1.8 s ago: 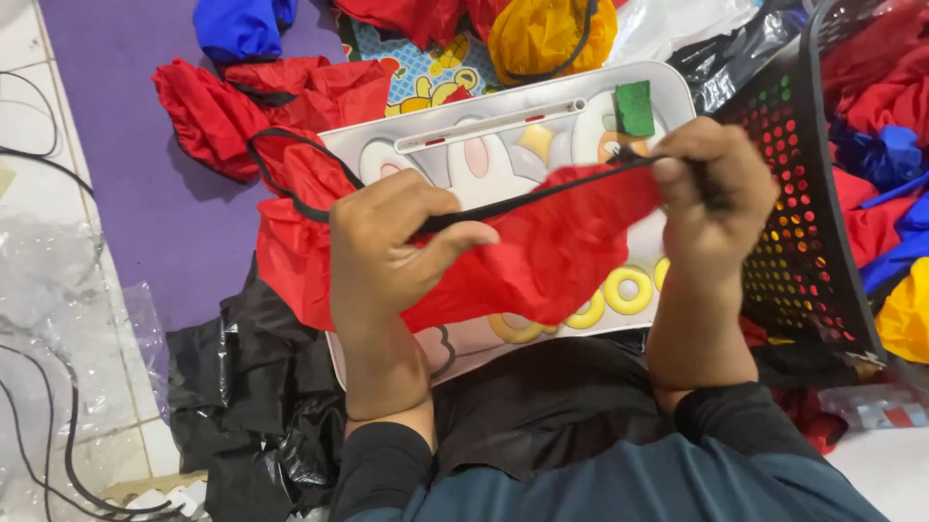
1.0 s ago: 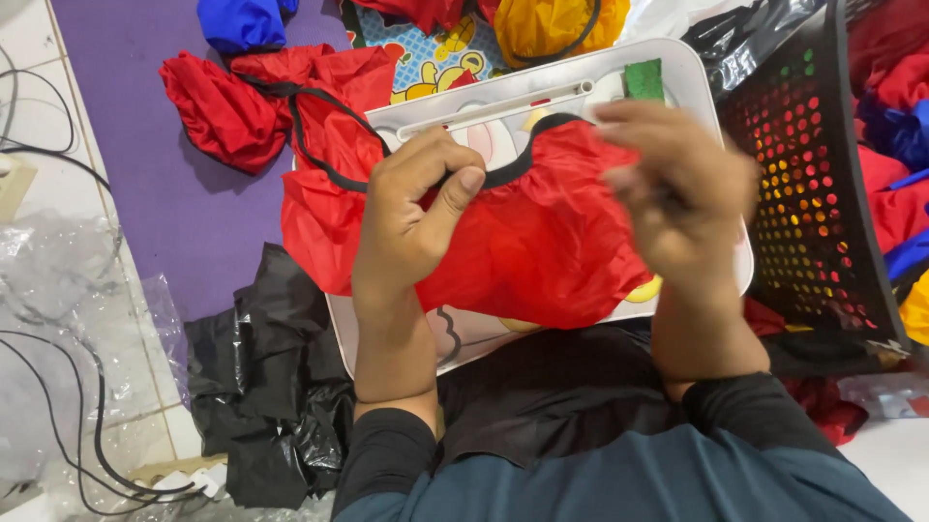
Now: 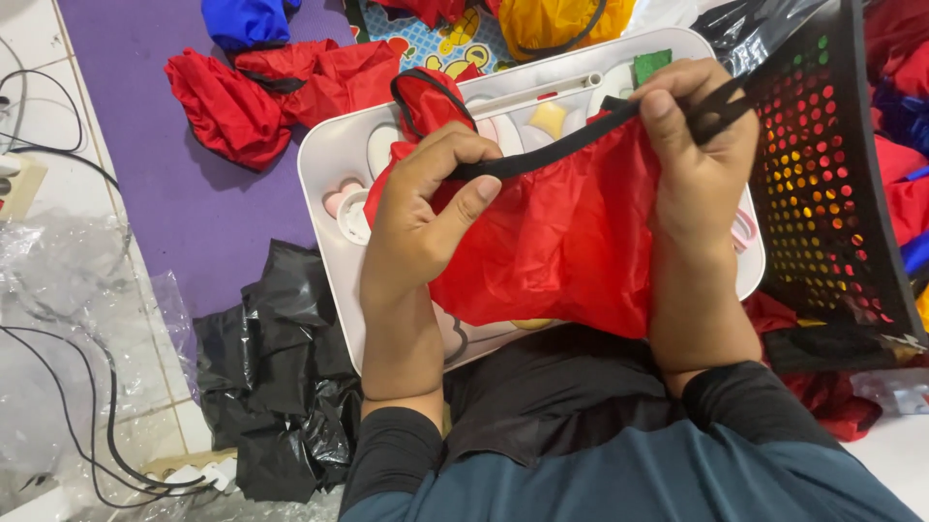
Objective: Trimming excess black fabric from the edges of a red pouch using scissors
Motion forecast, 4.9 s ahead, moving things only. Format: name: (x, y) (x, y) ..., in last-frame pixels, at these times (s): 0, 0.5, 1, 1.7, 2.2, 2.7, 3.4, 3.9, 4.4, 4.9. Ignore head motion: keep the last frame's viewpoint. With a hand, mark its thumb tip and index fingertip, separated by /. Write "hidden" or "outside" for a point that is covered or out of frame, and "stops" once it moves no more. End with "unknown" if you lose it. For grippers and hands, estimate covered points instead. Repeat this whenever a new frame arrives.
red pouch with black trim: (534, 225) (542, 251) (540, 234) (528, 240) (527, 241) (525, 245) (519, 246) (523, 244) (514, 251) (517, 254)
black thread snips: (718, 110) (581, 122) (627, 97) (564, 162) (581, 162) (578, 166) (545, 180) (582, 173) (543, 180) (550, 173)
left hand: (495, 192)/(497, 176) (537, 184)/(553, 172) (511, 156)/(518, 150) (508, 166)/(523, 158) (506, 169)/(522, 164) (518, 182)/(511, 169) (507, 184)/(521, 168) stops
right hand: (649, 98)/(651, 100) (532, 157)/(531, 136) (629, 118)/(617, 65) (556, 182)/(558, 138) (573, 180)/(579, 134) (568, 185)/(569, 130) (537, 199)/(538, 150) (574, 191)/(577, 141) (544, 197)/(547, 156) (550, 192)/(545, 150)

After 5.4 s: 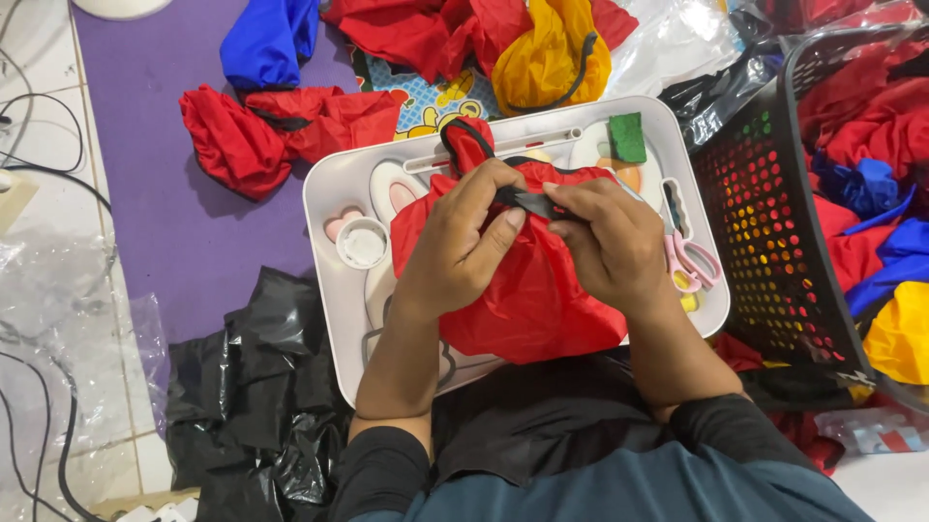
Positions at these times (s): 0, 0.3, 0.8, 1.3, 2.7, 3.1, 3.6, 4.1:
red pouch with black trim: (533, 276) (530, 277) (522, 279) (518, 272) (511, 208) (513, 211) (518, 223) (526, 220)
black thread snips: (547, 206) (547, 204) (561, 201) (556, 200) (589, 163) (534, 191) (579, 188) (590, 170)
left hand: (518, 208)/(531, 195) (519, 209)/(534, 199) (518, 208)/(538, 194) (513, 208)/(526, 193) (488, 186)/(485, 170) (506, 197)/(500, 180) (527, 215)/(512, 189) (532, 225)/(513, 216)
right hand: (548, 218)/(547, 184) (548, 214)/(545, 184) (556, 215)/(559, 184) (552, 215)/(549, 178) (577, 177)/(586, 126) (521, 211)/(534, 170) (566, 202)/(581, 162) (588, 196)/(583, 153)

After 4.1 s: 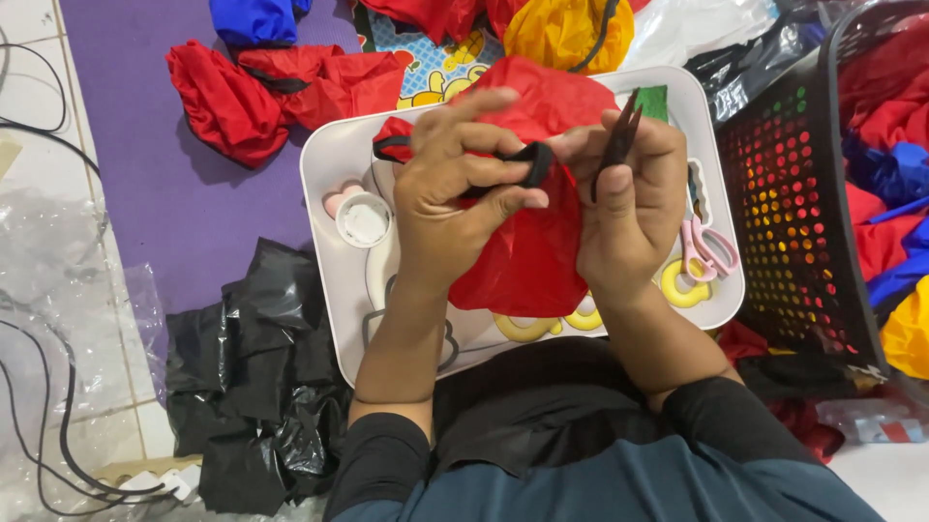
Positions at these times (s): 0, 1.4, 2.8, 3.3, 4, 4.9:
red pouch with black trim: (544, 196) (526, 208) (516, 210) (525, 211) (530, 199) (538, 205)
black thread snips: (618, 142) (563, 167) (564, 174) (563, 177) (554, 173) (612, 138)
left hand: (550, 202)/(531, 192) (483, 161)/(485, 153) (502, 169)/(501, 153) (525, 184)/(522, 167) (521, 174)/(524, 156) (525, 181)/(506, 168)
right hand: (615, 172)/(612, 123) (556, 180)/(552, 145) (551, 191)/(554, 147) (553, 190)/(556, 153) (550, 187)/(556, 154) (608, 164)/(613, 114)

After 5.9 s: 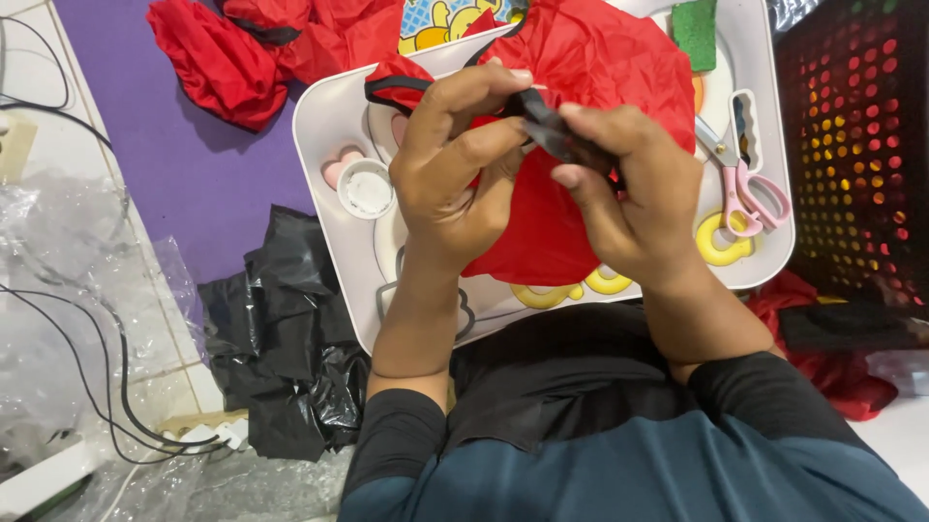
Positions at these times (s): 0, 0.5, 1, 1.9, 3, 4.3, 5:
red pouch with black trim: (540, 167) (548, 163) (563, 164) (600, 150) (578, 181) (536, 191) (522, 213)
black thread snips: (569, 142) (566, 145) (654, 123) (639, 219) (621, 211) (593, 188) (573, 154)
left hand: (532, 140)/(536, 137) (538, 150)/(519, 147) (538, 160)/(524, 147) (563, 148)/(556, 173) (569, 166)/(564, 104) (505, 122)/(492, 86) (506, 142)/(489, 116)
right hand: (554, 166)/(571, 117) (554, 172)/(567, 126) (653, 142)/(662, 91) (609, 124)/(642, 148) (584, 125)/(609, 150) (539, 135)/(541, 136) (558, 173)/(562, 110)

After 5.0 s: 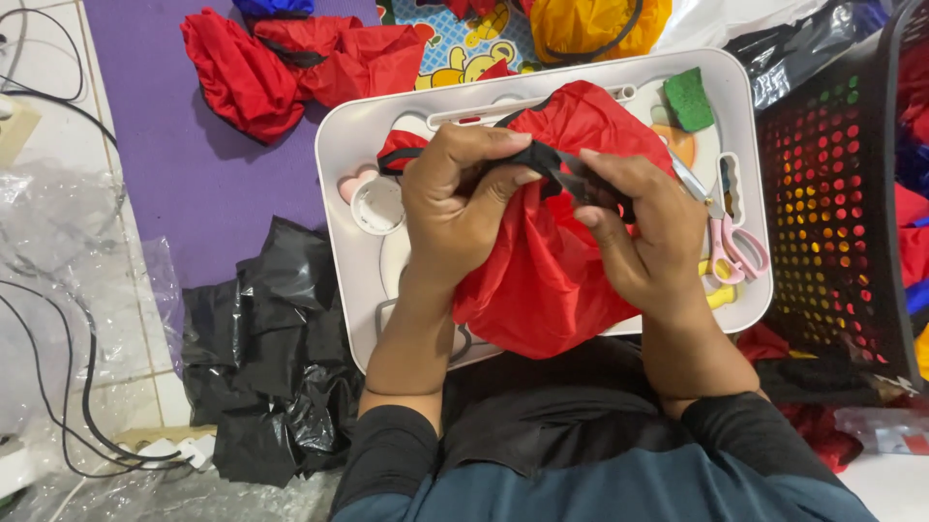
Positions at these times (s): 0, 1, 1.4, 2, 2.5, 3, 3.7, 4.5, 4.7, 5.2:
red pouch with black trim: (544, 232) (553, 225) (554, 224) (556, 224) (558, 226) (548, 227) (562, 224) (607, 211) (617, 207) (586, 217)
black thread snips: (592, 184) (614, 175) (587, 180) (619, 171) (607, 167) (581, 170) (591, 180) (820, 513) (903, 505) (869, 227)
left hand: (535, 168)/(522, 144) (536, 162)/(530, 147) (538, 165)/(532, 149) (540, 161)/(535, 145) (546, 162)/(538, 147) (526, 149)/(515, 130) (549, 165)/(532, 143) (563, 163)/(560, 137) (559, 165)/(563, 140) (559, 168)/(546, 152)
right hand: (577, 200)/(584, 146) (602, 194)/(614, 139) (584, 197)/(591, 151) (606, 189)/(613, 139) (593, 183)/(604, 131) (572, 187)/(581, 138) (585, 191)/(587, 150) (840, 519)/(743, 518) (891, 465)/(801, 458) (817, 226)/(763, 238)

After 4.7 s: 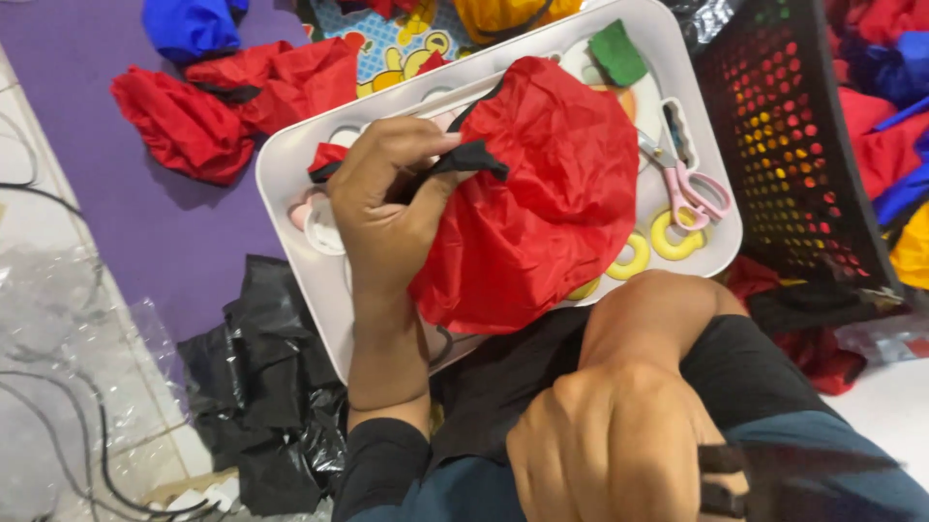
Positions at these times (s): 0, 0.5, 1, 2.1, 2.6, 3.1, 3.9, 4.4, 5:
red pouch with black trim: (525, 200) (491, 218) (480, 236) (488, 234) (497, 210) (485, 212) (509, 256) (495, 249) (509, 230)
black thread snips: (762, 479) (720, 190) (567, 180) (553, 209) (570, 222) (562, 239) (549, 162) (563, 101) (553, 173)
left hand: (463, 169)/(453, 147) (457, 174)/(433, 164) (452, 209)/(452, 184) (469, 185)/(473, 177) (433, 178)/(447, 185) (396, 194)/(416, 211) (468, 202)/(471, 197) (431, 185)/(432, 181) (478, 190)/(479, 169)
right hand: (744, 440)/(676, 440) (671, 198)/(639, 215) (506, 174)/(502, 159) (488, 175)/(500, 164) (558, 149)/(575, 165) (557, 149)/(561, 157) (489, 162)/(476, 149) (535, 145)/(538, 102) (491, 163)/(494, 154)

